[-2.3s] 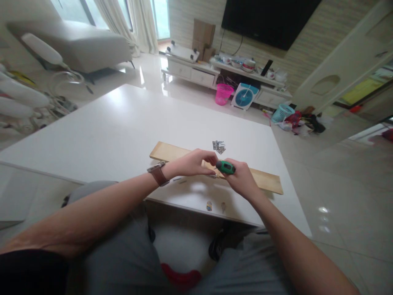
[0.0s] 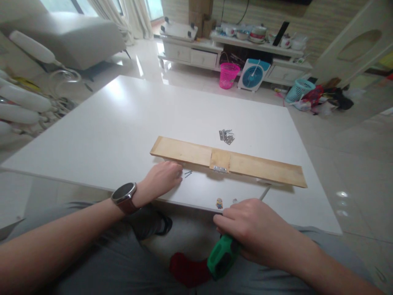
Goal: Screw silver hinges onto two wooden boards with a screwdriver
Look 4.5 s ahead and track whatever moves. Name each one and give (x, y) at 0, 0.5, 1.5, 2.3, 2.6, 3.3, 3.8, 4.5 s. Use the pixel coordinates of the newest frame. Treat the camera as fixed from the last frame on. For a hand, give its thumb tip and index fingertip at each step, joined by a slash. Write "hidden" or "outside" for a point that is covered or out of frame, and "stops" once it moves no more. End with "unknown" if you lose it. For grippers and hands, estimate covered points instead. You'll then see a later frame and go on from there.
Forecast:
small metal screw: hidden hidden (177, 173) (187, 170) (187, 173) stops
left hand: (179, 176)/(177, 180) (177, 171)/(176, 178) (169, 171)/(169, 175) (178, 172)/(178, 177) (183, 173)/(183, 176) (184, 171)/(182, 176) (186, 177)/(184, 180) (185, 175)/(184, 178)

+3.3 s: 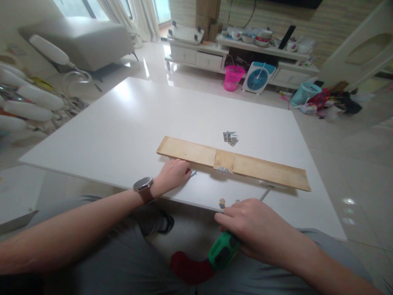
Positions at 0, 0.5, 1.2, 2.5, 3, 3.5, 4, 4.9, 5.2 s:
green-handled screwdriver: (230, 244) (230, 243) (230, 243) (262, 146) (242, 147) (238, 147) stops
left hand: (188, 170)/(186, 175) (190, 177)/(188, 179) (189, 174)/(188, 178) (216, 170)/(225, 159) (216, 170)/(223, 161) (217, 171)/(221, 162) (217, 170)/(219, 165) (215, 169)/(224, 170) (221, 165)/(224, 169)
right hand: (233, 229)/(228, 232) (233, 228)/(228, 232) (236, 230)/(229, 233) (255, 141)/(266, 136) (236, 147)/(246, 140) (232, 148)/(239, 138) (229, 152)/(243, 136) (232, 151)/(243, 134) (229, 153)/(241, 136)

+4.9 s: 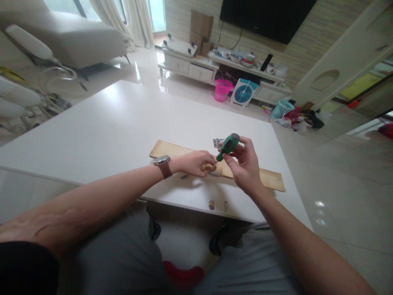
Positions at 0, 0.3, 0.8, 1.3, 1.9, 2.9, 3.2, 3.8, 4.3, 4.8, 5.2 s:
left hand: (206, 173)/(213, 173) (211, 169)/(214, 172) (213, 168)/(215, 171) (215, 168)/(215, 173) (214, 169)/(217, 172) (215, 170)/(216, 173) (215, 169)/(214, 173) (215, 167)/(213, 172) (214, 169)/(214, 172) (208, 177)/(218, 170) (202, 172)/(217, 167)
right hand: (221, 155)/(230, 141) (218, 157)/(229, 142) (215, 157)/(226, 144) (211, 158)/(222, 153) (214, 160)/(221, 151) (212, 160)/(218, 149) (210, 161)/(219, 151) (213, 160)/(216, 150) (212, 160)/(217, 156) (213, 160)/(223, 152) (214, 159)/(222, 155)

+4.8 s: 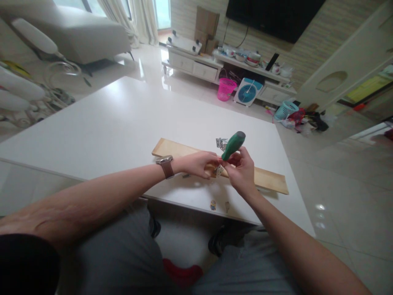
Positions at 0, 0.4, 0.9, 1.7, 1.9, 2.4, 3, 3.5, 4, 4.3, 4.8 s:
left hand: (210, 177)/(221, 170) (204, 171)/(219, 167) (207, 171)/(219, 167) (207, 174)/(213, 172) (206, 173)/(214, 173) (207, 173)/(218, 173) (208, 173)/(220, 173) (211, 169)/(214, 171) (217, 171)/(216, 174) stops
right hand: (217, 159)/(226, 152) (218, 159)/(226, 155) (216, 160)/(223, 156) (216, 161)/(220, 157) (216, 161)/(219, 156) (217, 161)/(220, 158) (217, 161)/(222, 155) (215, 160)/(223, 155) (214, 159)/(222, 156) (216, 159)/(219, 153) (215, 159)/(226, 153)

